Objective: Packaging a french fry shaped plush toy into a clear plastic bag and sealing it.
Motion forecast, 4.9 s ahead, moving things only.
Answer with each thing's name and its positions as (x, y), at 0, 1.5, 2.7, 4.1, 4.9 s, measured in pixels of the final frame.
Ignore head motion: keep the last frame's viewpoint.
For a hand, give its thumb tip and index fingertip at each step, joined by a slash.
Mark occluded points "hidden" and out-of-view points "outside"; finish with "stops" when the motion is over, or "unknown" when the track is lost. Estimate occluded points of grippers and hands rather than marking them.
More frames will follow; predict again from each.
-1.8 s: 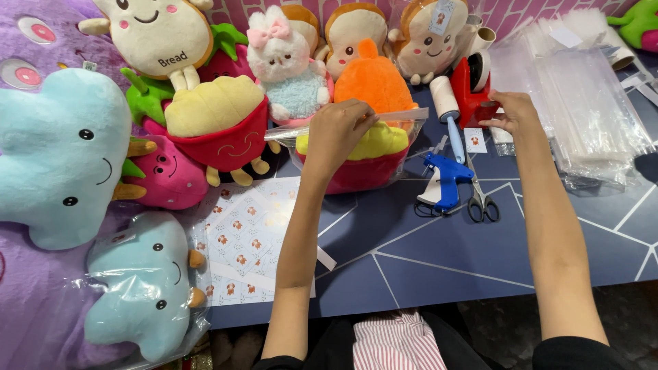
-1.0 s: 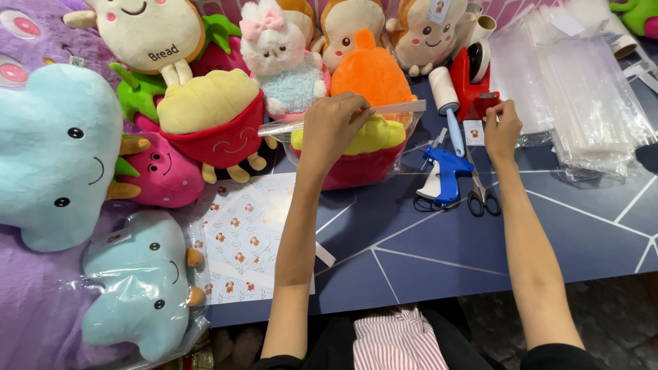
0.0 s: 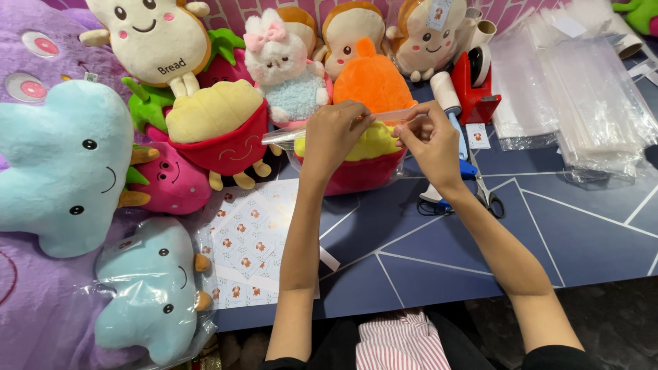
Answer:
left hand: (372, 119)/(368, 121) (371, 119)/(369, 122) (369, 119)/(369, 123) (272, 136)/(272, 132) (282, 138)/(287, 135)
right hand: (397, 126)/(406, 118) (406, 121)/(390, 118) (389, 127)/(394, 120) (393, 112)/(396, 108) (401, 108)/(404, 102)

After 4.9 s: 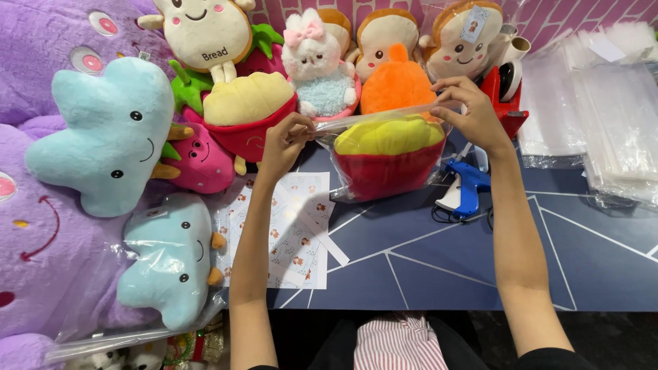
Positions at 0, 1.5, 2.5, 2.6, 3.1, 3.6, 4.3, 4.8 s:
french fry plush toy in clear plastic bag: (388, 155) (386, 156) (390, 165) (391, 165) (393, 165) (393, 162) (394, 156) (401, 149)
left hand: (311, 131)/(316, 128) (332, 129)/(331, 114) (339, 145)/(338, 145) (339, 144)/(339, 144) (340, 145)/(339, 145) (340, 146)/(338, 144) (344, 141)/(343, 137) (349, 136)/(346, 137)
right hand: (429, 113)/(432, 107) (427, 114)/(429, 107) (509, 91)/(501, 80) (519, 96)/(511, 89) (522, 109)/(518, 108) (515, 108)/(510, 111) (518, 103)/(515, 107) (516, 110)/(512, 113)

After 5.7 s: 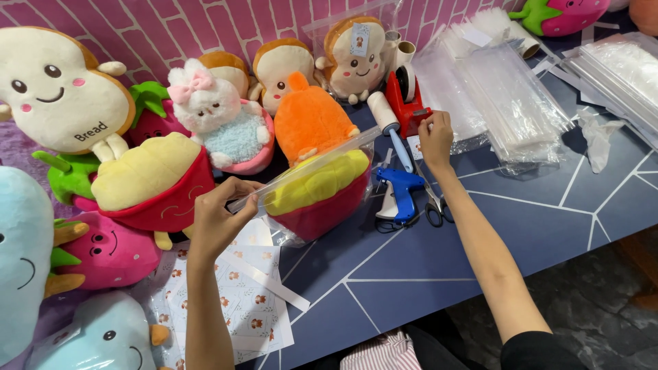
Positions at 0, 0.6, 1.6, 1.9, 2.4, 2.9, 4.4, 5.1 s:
french fry plush toy in clear plastic bag: (318, 192) (312, 200) (303, 207) stops
left hand: (261, 195)/(258, 195) (254, 196)/(251, 194) (250, 198)/(249, 195) (249, 199)/(249, 195) (250, 198)/(249, 196) (254, 194)/(248, 195) (253, 190)/(251, 192) (243, 191)/(247, 195)
right hand: (426, 121)/(428, 126) (370, 132)/(368, 135) (260, 201)/(263, 200) (261, 201)/(263, 200) (256, 200)/(252, 199) (255, 199)/(251, 195) (258, 192)/(258, 180) (334, 210)/(330, 206)

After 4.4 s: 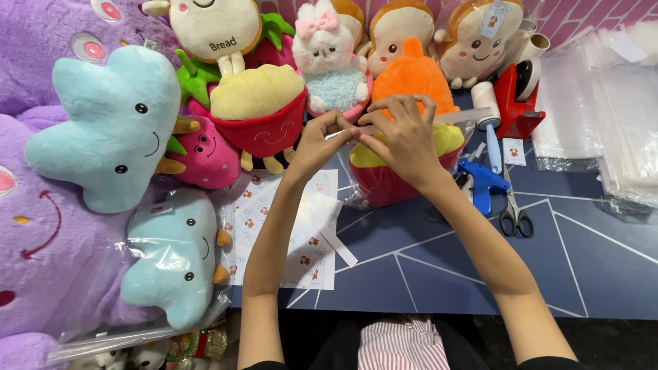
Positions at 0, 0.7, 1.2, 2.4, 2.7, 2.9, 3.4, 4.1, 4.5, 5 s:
french fry plush toy in clear plastic bag: (405, 159) (404, 159) (406, 172) (395, 176) (405, 166) (401, 156) (398, 155) (404, 150) (426, 90) (388, 137)
left hand: (360, 130)/(355, 132) (355, 125)/(352, 133) (380, 154)/(396, 144) (388, 148)/(339, 85) (359, 140)/(341, 97) (354, 145)/(352, 119) (361, 172)/(363, 120) (362, 162)/(370, 123) (364, 101)/(354, 70) (352, 151)/(350, 123)
right hand: (360, 134)/(365, 122) (429, 173)/(425, 169) (420, 197)/(423, 186) (432, 205)/(443, 164) (424, 188)/(456, 141) (440, 166)/(457, 120) (429, 176)/(443, 141) (436, 173)/(453, 141) (467, 115)/(482, 83) (418, 160)/(432, 133)

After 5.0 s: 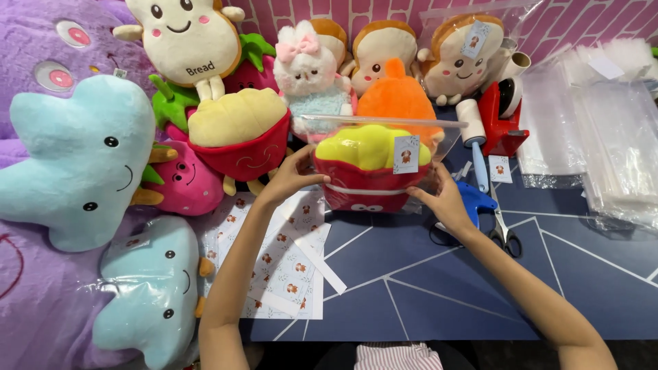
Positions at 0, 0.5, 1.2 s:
french fry plush toy in clear plastic bag: (372, 166) (318, 160) (303, 153)
left hand: (336, 182)/(332, 152) (291, 185)/(276, 153) (272, 178)/(249, 153)
right hand: (403, 189)/(416, 161) (360, 171)/(375, 145) (335, 155)/(353, 127)

